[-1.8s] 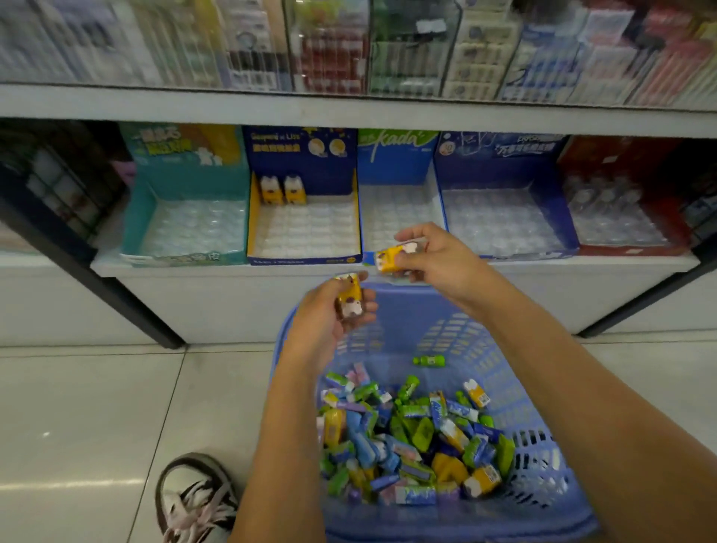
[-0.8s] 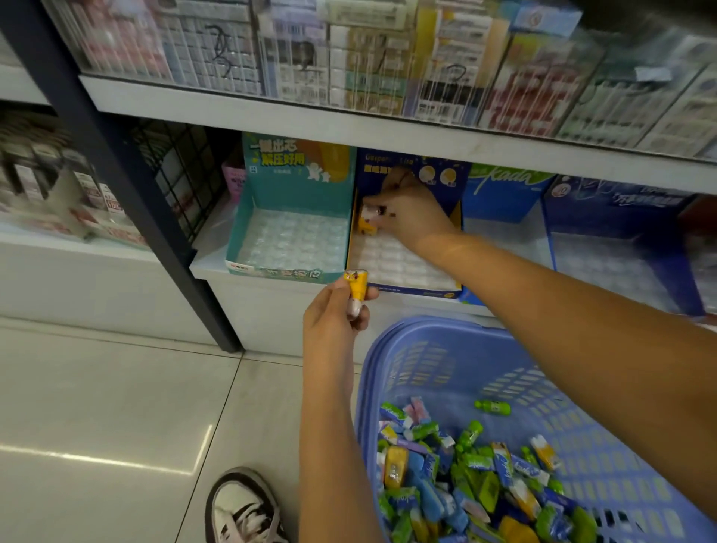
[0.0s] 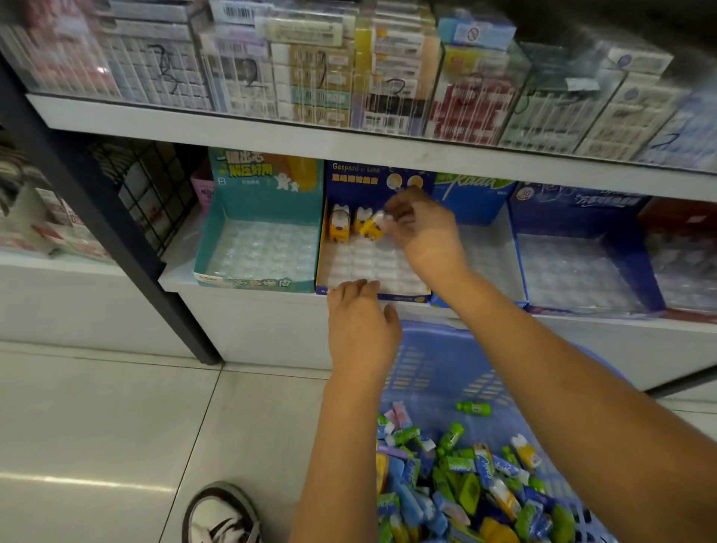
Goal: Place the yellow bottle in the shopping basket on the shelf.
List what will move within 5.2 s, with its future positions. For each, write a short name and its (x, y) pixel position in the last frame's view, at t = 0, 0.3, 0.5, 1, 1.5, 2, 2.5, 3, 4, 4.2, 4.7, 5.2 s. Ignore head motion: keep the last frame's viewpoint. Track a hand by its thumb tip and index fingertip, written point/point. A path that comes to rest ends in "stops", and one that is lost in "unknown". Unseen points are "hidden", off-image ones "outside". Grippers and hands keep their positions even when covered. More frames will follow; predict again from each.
yellow bottle-shaped eraser with white top: hidden hidden hidden hidden hidden hidden (478, 447) (402, 262) (338, 238) stops
yellow bottle-shaped eraser with white top: hidden hidden hidden hidden hidden (440, 422) (436, 400) (349, 311) (336, 289) (357, 285) (364, 236) (360, 242)
left hand: (386, 297)/(373, 275) (384, 297)/(373, 273) (382, 297)/(371, 272) (414, 307)/(404, 339) (459, 497)/(440, 483) (456, 434)/(432, 433) (438, 378)/(444, 404) (346, 293)/(361, 310) (322, 286)/(343, 284) (343, 276)/(360, 274) (380, 302)/(366, 275) (420, 321)/(421, 328)
right hand: (379, 217)/(386, 209) (365, 215)/(366, 209) (365, 215)/(368, 210) (445, 318)/(459, 331) (496, 490)/(509, 484) (497, 442)/(497, 447) (483, 445)/(488, 450) (409, 266)/(412, 249) (329, 234)/(330, 223) (348, 272)/(345, 253) (367, 231)/(364, 220) (428, 320)/(438, 326)

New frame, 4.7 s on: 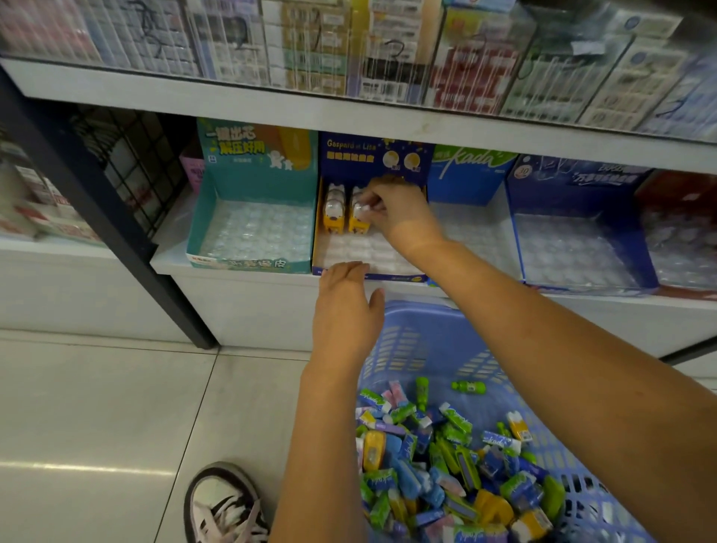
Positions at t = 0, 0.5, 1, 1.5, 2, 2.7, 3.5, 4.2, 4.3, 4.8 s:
yellow wedge-shaped case: hidden (491, 504) (498, 456) (503, 415) (483, 315) (298, 191) hidden hidden hidden hidden
yellow wedge-shaped case: hidden (507, 511) (494, 509) (533, 415) (465, 321) (272, 239) (248, 218) (296, 199) stops
left hand: (376, 283)/(362, 256) (417, 302)/(418, 308) (384, 460)/(391, 429) (461, 382)/(453, 418) (455, 327)/(460, 329) (283, 241)/(271, 255) (270, 214)/(275, 231) (252, 260)/(248, 244) (257, 264)/(254, 245) (276, 256)/(276, 245)
right hand: (362, 212)/(360, 201) (425, 301)/(435, 306) (511, 527)/(475, 497) (509, 428)/(498, 399) (463, 316)/(456, 290) (304, 188)/(298, 168) (250, 190)/(243, 188) (295, 199)/(297, 185) (294, 193)/(299, 184) (303, 188)/(298, 177)

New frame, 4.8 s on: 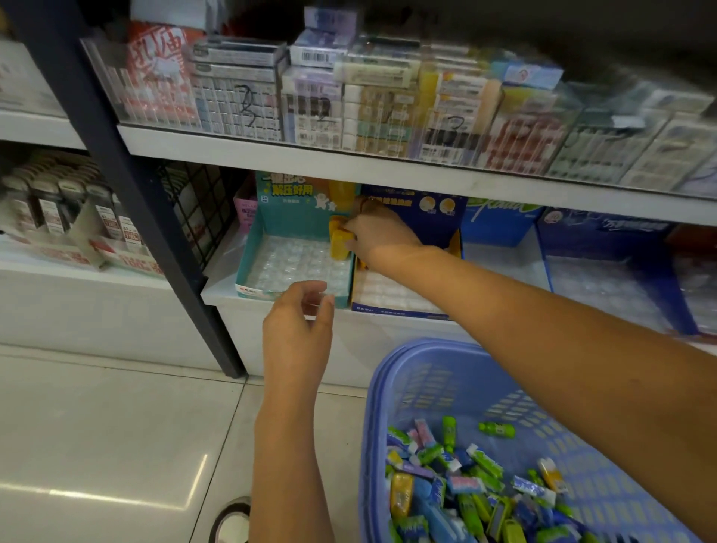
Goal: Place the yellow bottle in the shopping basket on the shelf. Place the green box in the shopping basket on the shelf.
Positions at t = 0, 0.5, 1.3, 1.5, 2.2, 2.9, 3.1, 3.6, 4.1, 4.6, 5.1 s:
green wedge-shaped case: hidden hidden hidden hidden (481, 374) (291, 215) (279, 220) (278, 225) (277, 227) (274, 219) (274, 219)
green wedge-shaped case: hidden hidden (487, 487) (459, 452) (432, 386) (266, 282) (267, 281) (246, 286) (242, 275) (272, 241) (271, 235)
left hand: (326, 292)/(327, 282) (481, 507)/(473, 485) (512, 512)/(493, 512) (478, 471)/(466, 480) (467, 372)/(471, 382) (277, 263)/(285, 281) (274, 264)/(281, 285) (233, 259)/(248, 249) (221, 252)/(235, 240) (257, 254)/(250, 248) (312, 275)/(296, 276)
right hand: (348, 228)/(343, 216) (538, 481)/(530, 469) (500, 495)/(497, 486) (507, 496)/(490, 482) (469, 375)/(451, 342) (296, 212)/(297, 193) (285, 215)/(281, 202) (279, 218)/(276, 205) (287, 221)/(287, 210) (276, 235)/(278, 226) (273, 227)/(274, 217)

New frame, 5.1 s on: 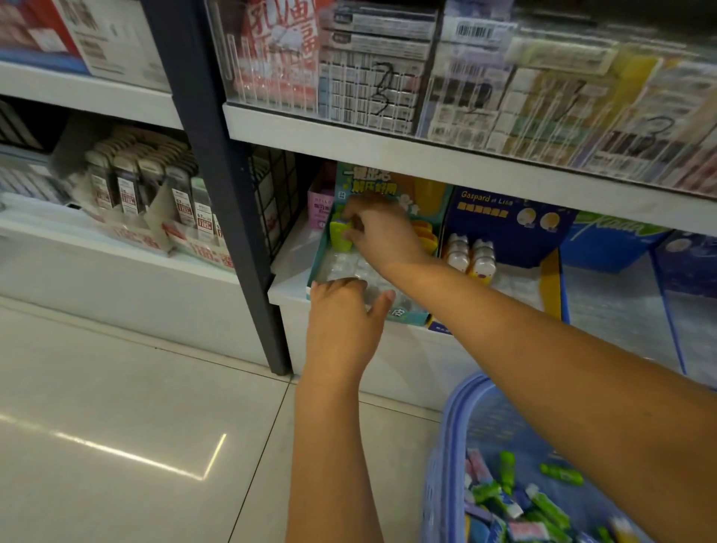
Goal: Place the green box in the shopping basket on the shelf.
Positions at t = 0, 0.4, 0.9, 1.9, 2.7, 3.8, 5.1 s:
green wedge-shaped case: outside outside outside outside outside outside (338, 240)
green wedge-shaped case: hidden hidden hidden hidden (581, 524) (565, 471) (324, 307)
left hand: (388, 285)/(366, 283) (396, 293)/(363, 274) (395, 294)/(361, 274) outside/(537, 532) (589, 505)/(584, 538) (592, 448)/(585, 482) (328, 299)/(340, 296)
right hand: (346, 226)/(346, 215) (374, 223)/(357, 197) (411, 241)/(399, 227) outside (602, 539)/(580, 509) outside (340, 230)/(336, 216)

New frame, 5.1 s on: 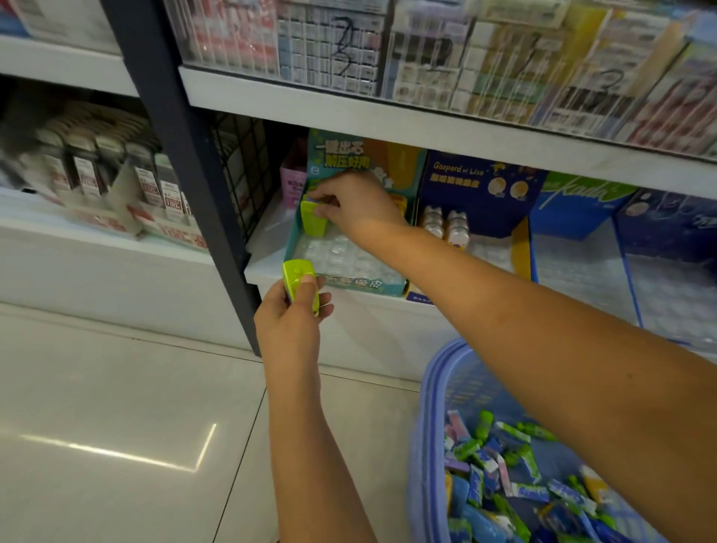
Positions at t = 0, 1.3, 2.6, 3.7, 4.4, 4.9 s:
green wedge-shaped case: (300, 283) (309, 230) stops
yellow wedge-shaped case: hidden hidden outside (503, 513) (409, 227) (393, 229)
yellow wedge-shaped case: hidden hidden hidden (502, 382) (342, 266) (358, 268)
left hand: (304, 274)/(315, 271) (295, 264)/(278, 242) (463, 479)/(456, 457) (488, 382)/(509, 387) (355, 248)/(353, 274) (371, 250)/(371, 281)
right hand: (313, 206)/(309, 193) (312, 217)/(305, 201) outside (513, 510)/(530, 512) (403, 226)/(413, 199) (395, 229)/(383, 205)

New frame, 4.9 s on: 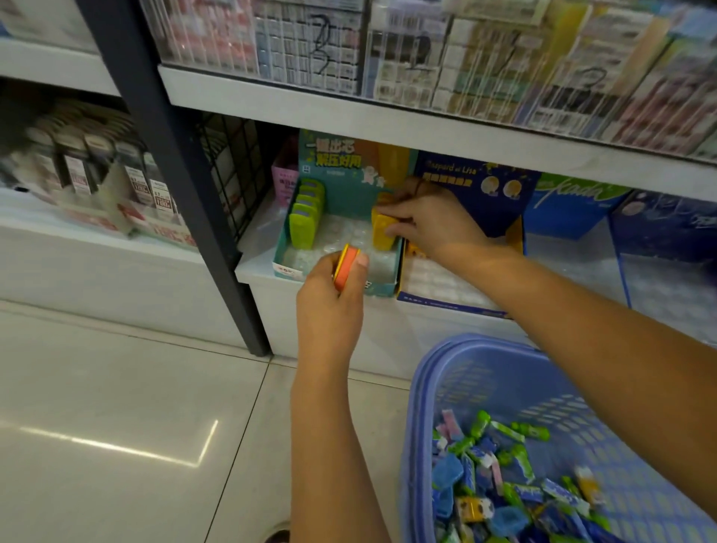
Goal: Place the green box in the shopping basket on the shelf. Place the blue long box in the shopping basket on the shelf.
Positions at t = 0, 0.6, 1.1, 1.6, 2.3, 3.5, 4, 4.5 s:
yellow wedge-shaped case: (346, 268) (339, 254) (390, 238) (381, 240) (375, 242) stops
long blue and green Kada box: hidden hidden hidden hidden hidden (582, 433) (662, 313) (530, 213)
long blue and green Kada box: hidden hidden hidden hidden hidden hidden (591, 317) (588, 297)
left hand: (360, 250)/(360, 280) (346, 234)/(355, 277) (371, 246)/(372, 244) (382, 276)/(375, 261) (410, 284)/(407, 275) (492, 458)/(480, 463) (601, 307)/(599, 338) (599, 285)/(578, 307)
right hand: (386, 227)/(375, 203) (400, 236)/(376, 199) (397, 236)/(392, 209) (392, 234)/(386, 229) (418, 277)/(406, 238) (571, 418)/(556, 421) (655, 294)/(637, 295) (540, 207)/(539, 210)

